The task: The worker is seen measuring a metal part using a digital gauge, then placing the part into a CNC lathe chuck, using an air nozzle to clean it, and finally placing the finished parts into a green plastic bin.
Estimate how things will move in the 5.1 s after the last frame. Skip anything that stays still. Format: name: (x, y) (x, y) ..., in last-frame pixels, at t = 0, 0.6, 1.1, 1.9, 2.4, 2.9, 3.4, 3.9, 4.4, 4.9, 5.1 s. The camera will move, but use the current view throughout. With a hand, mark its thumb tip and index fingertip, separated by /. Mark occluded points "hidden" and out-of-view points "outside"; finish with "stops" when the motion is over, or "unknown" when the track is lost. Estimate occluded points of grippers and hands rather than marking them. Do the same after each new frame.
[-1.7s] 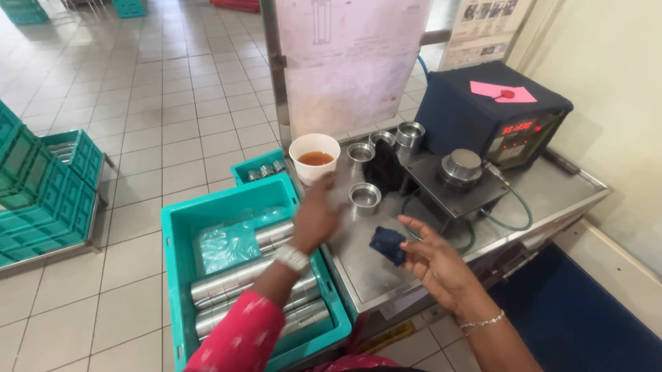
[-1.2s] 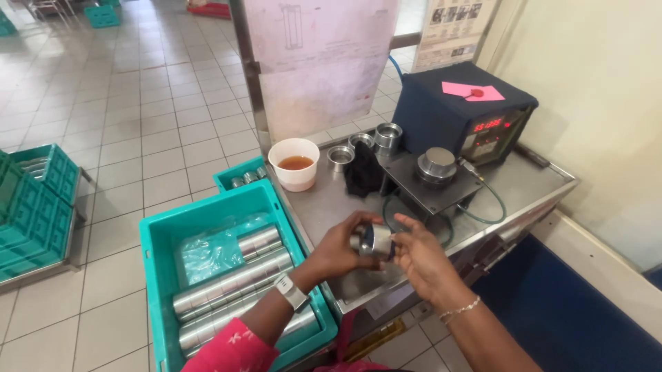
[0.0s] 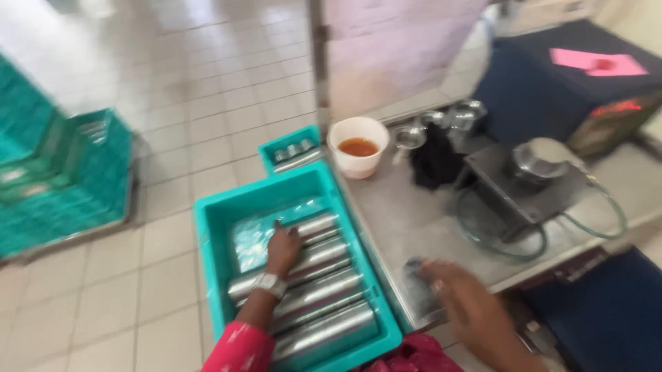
left hand: (296, 230)/(284, 227) (557, 280)/(554, 261) outside unknown
right hand: (447, 281)/(438, 261) outside unknown

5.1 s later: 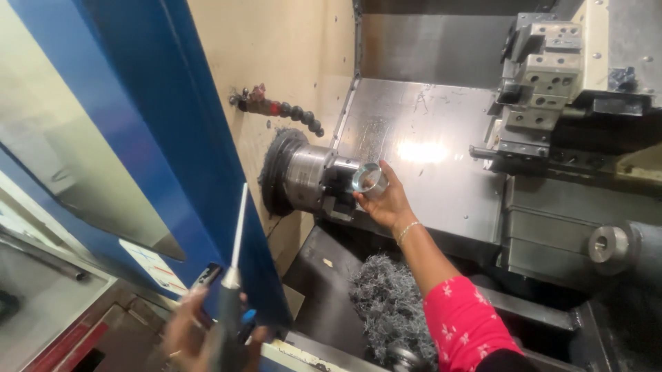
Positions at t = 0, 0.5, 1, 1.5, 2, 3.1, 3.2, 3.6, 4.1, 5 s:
black air blow gun with blue trigger: (225, 325) (339, 255) (317, 257) (332, 268) (379, 205) (369, 219) (370, 216) (367, 216) (322, 267) (235, 256)
shiny metal ring: (368, 181) (362, 173) (355, 177) (399, 183) (399, 224) (386, 191) (386, 193) (376, 192) (371, 197) hidden
left hand: (263, 314)/(233, 286) (351, 273)/(331, 258) (330, 280)/(310, 259) (338, 284)/(319, 271) (364, 228)/(361, 220) (358, 242)/(357, 236) (358, 242)/(356, 234) (355, 242)/(352, 233) (323, 294)/(310, 253) (260, 278)/(255, 247)
right hand: (382, 160)/(363, 171) (367, 150)/(354, 165) (354, 154)/(347, 171) (400, 162)/(387, 173) (405, 211)/(393, 217) (392, 177)/(383, 181) (392, 178)/(386, 183) (380, 178)/(373, 187) (378, 183)/(375, 190) (362, 187)/(361, 187)

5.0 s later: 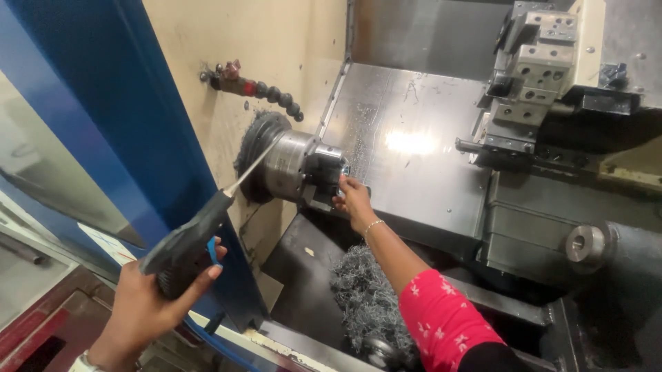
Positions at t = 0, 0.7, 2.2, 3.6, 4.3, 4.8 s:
black air blow gun with blue trigger: (188, 246) (276, 262) (302, 226) (370, 215) (360, 206) (351, 216)
shiny metal ring: hidden (365, 189) (424, 317) (452, 354) (439, 345) (401, 248)
shiny metal ring: (344, 174) (344, 175) (435, 321) (476, 366) (457, 351) hidden
left hand: (216, 270)/(213, 238) (280, 286)/(270, 243) (309, 241)/(294, 227) (363, 237)/(352, 214) (350, 235)/(338, 210) (341, 242)/(336, 222)
right hand: (340, 176)/(341, 177) (342, 179)/(352, 182) (441, 322)/(427, 320) (476, 357)/(459, 356) (460, 348)/(442, 348) (417, 246)/(400, 249)

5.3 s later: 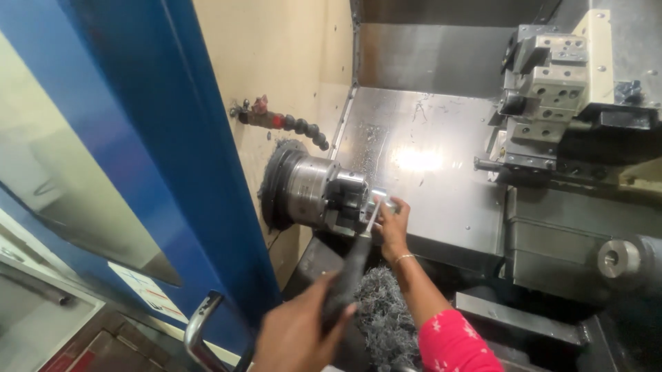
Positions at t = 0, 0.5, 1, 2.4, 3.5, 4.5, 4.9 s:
black air blow gun with blue trigger: (346, 281) (221, 283) (216, 282) hidden (227, 299) outside outside
blue sliding lathe door with window: (109, 212) (109, 212) (109, 212) (109, 212) (109, 212) (224, 205) (343, 290)
shiny metal ring: (378, 199) (371, 201) (367, 201) (361, 199) (364, 198) hidden hidden
left hand: (350, 310)/(336, 270) (249, 315)/(244, 276) (248, 311)/(241, 271) unknown
right hand: (376, 198)/(387, 198) (367, 203)/(379, 198) (364, 201)/(372, 197) (357, 205)/(362, 200) (361, 204)/(366, 197) outside outside

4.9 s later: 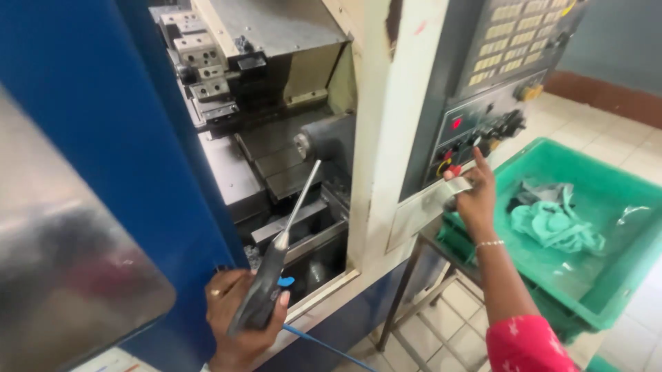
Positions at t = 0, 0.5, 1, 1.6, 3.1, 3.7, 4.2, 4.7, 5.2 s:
black air blow gun with blue trigger: (261, 291) (285, 365) outside outside outside outside outside outside outside
blue sliding lathe door with window: (67, 269) (168, 236) (233, 215) stops
shiny metal ring: (457, 186) (445, 179) (380, 310) (356, 310) (340, 306) (342, 304) (349, 312) (353, 300) (352, 298)
right hand: (446, 173)/(461, 182) (446, 164)/(447, 173) (370, 315)/(371, 304) (359, 317)/(346, 297) (326, 300)/(319, 284) (303, 276)/(304, 295) (303, 296)/(321, 302) (313, 278)/(326, 291) (325, 267)/(331, 283)

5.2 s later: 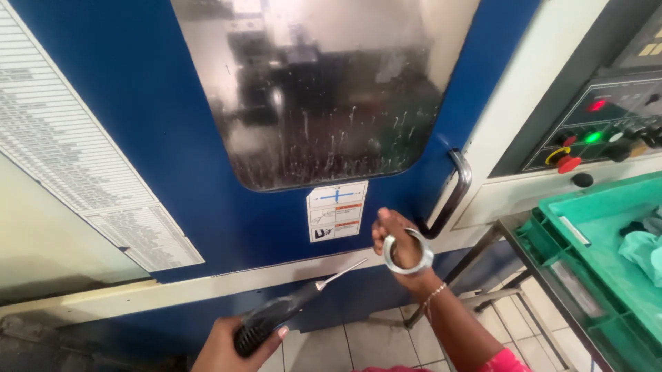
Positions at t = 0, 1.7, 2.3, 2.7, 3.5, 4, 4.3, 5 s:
shiny metal ring: (408, 252) outside outside outside outside outside outside outside
left hand: (283, 333)/(267, 327) outside/(472, 371) unknown

